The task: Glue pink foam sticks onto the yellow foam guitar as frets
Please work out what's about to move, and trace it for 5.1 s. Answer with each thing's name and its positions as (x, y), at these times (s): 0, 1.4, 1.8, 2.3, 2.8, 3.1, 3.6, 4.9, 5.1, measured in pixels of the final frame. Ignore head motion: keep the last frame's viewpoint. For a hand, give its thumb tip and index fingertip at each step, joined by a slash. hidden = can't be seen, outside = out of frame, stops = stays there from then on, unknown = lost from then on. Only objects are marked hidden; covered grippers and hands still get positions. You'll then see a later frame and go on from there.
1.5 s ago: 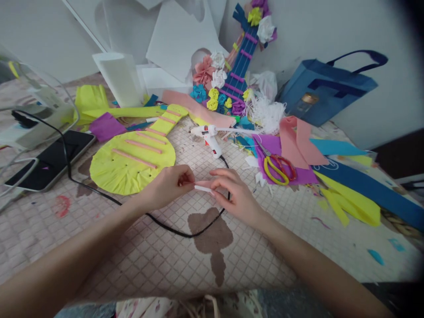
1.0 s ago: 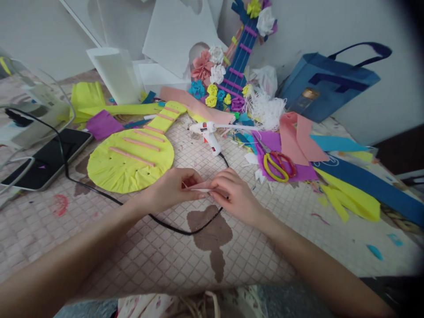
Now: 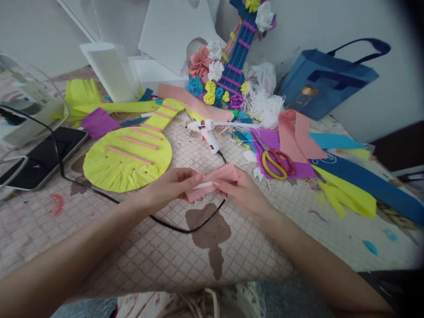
pink paper strip: (212, 182) (210, 192) (209, 193) (211, 191) (213, 185) (213, 189) (211, 190) (208, 179) (207, 181)
white foam stick: (204, 185) (204, 195) (203, 199) (205, 197) (209, 191) (208, 196) (210, 199) (201, 189) (201, 190)
left hand: (208, 179)/(205, 188) (210, 189)/(208, 196) (211, 195)/(207, 198) (211, 195)/(208, 194) (214, 194)/(212, 189) (214, 191)/(210, 193) (214, 191)/(209, 194) (209, 189)/(203, 189) (209, 190)/(203, 189)
right hand: (213, 182)/(214, 180) (213, 182)/(213, 187) (210, 186)/(211, 187) (217, 174)/(217, 183) (217, 175)/(218, 181) (214, 180)/(213, 182) (211, 182)/(211, 183) (267, 165)/(279, 161) (269, 165)/(282, 162)

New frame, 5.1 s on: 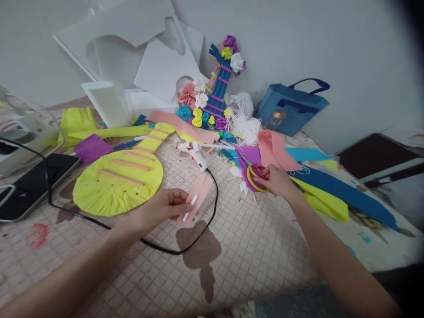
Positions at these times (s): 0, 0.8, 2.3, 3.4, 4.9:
pink paper strip: (196, 199) (192, 196) (188, 203) (187, 214) (160, 229)
white foam stick: (190, 208) (188, 206) (184, 210) (183, 217) (160, 227)
scissors with yellow and red handles: (252, 172) (262, 186) (230, 220) (231, 222) (203, 195)
left hand: (197, 207)/(193, 207) (194, 206)/(192, 204) (190, 212)/(193, 209) (187, 218)/(197, 205) (165, 230)/(163, 232)
right hand: (253, 179)/(264, 176) (258, 196)/(261, 179) (233, 237)/(238, 235) (233, 238)/(234, 239) (205, 203)/(208, 193)

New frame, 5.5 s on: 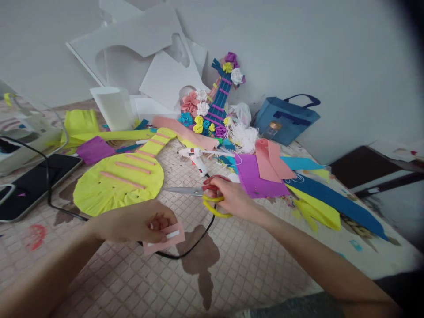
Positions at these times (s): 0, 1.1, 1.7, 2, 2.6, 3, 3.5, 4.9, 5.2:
pink paper strip: (166, 239) (183, 206) stops
white foam stick: (167, 236) (184, 207) stops
scissors with yellow and red handles: (205, 195) hidden (249, 183) stops
white hot glue gun: (194, 157) (194, 157) (197, 154) (222, 175) (218, 211) (218, 209) (215, 210) (210, 210) (211, 212)
left hand: (169, 240)/(171, 241) (187, 210)/(184, 208) (187, 204)/(185, 204) (185, 205)/(182, 202) (182, 205)/(182, 206) (184, 204)/(185, 204) (181, 206)/(180, 209) (178, 215)/(176, 213) (179, 212)/(182, 207)
right hand: (210, 196)/(208, 191) (239, 180)/(237, 177) (193, 162)/(197, 166) (219, 185)/(226, 196) (217, 225)/(211, 217) (218, 225)/(214, 215) (215, 225)/(213, 218) (212, 224)/(209, 218) (212, 225)/(208, 217)

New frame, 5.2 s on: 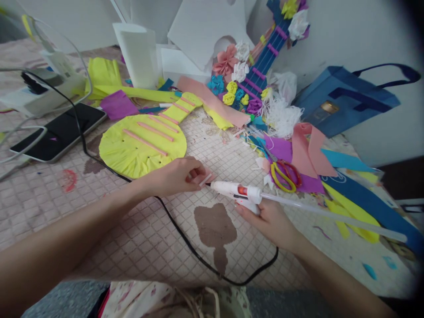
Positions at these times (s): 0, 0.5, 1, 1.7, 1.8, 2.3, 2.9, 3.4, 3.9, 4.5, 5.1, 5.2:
white hot glue gun: (241, 193) (234, 197) (231, 198) (238, 192) (240, 189) (235, 193) (239, 189) (259, 171) (268, 167) stops
left hand: (201, 185)/(204, 181) (201, 180)/(200, 183) (204, 180)/(200, 182) (202, 182)/(202, 181) (201, 182)/(203, 181) (200, 181)/(201, 181) (200, 181)/(202, 180) (197, 181)/(201, 179) (202, 178)/(203, 181) (208, 176)/(206, 175) (205, 178)/(203, 179) (205, 178)/(203, 180)
right hand: (237, 207)/(230, 197) (231, 212)/(224, 201) (230, 212)/(223, 203) (236, 205)/(230, 200) (237, 202)/(233, 199) (232, 208)/(226, 199) (236, 202)/(233, 200) (253, 177)/(254, 186) (267, 176)/(266, 177) (236, 180)/(230, 181) (216, 179)/(212, 181) (215, 180)/(212, 182)

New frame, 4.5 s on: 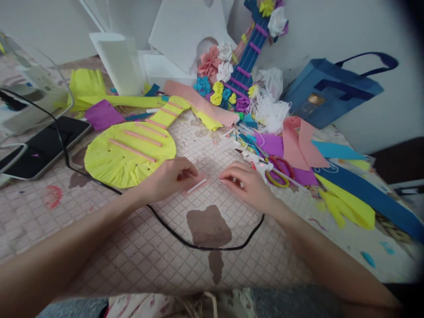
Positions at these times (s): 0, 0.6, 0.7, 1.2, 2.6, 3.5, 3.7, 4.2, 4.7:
left hand: (198, 179)/(196, 179) (196, 181)/(194, 183) (196, 181)/(194, 183) (193, 182)/(195, 185) (191, 183)/(194, 185) (191, 184)/(193, 186) (194, 184)/(194, 186) (190, 187)/(193, 187) (194, 185)/(192, 185)
right hand: (227, 181)/(220, 182) (207, 181)/(203, 183) (206, 182)/(204, 184) (206, 185)/(203, 186) (208, 188)/(204, 189) (212, 185)/(207, 188) (211, 186)/(206, 189) (213, 184)/(209, 185) (209, 188)/(204, 190)

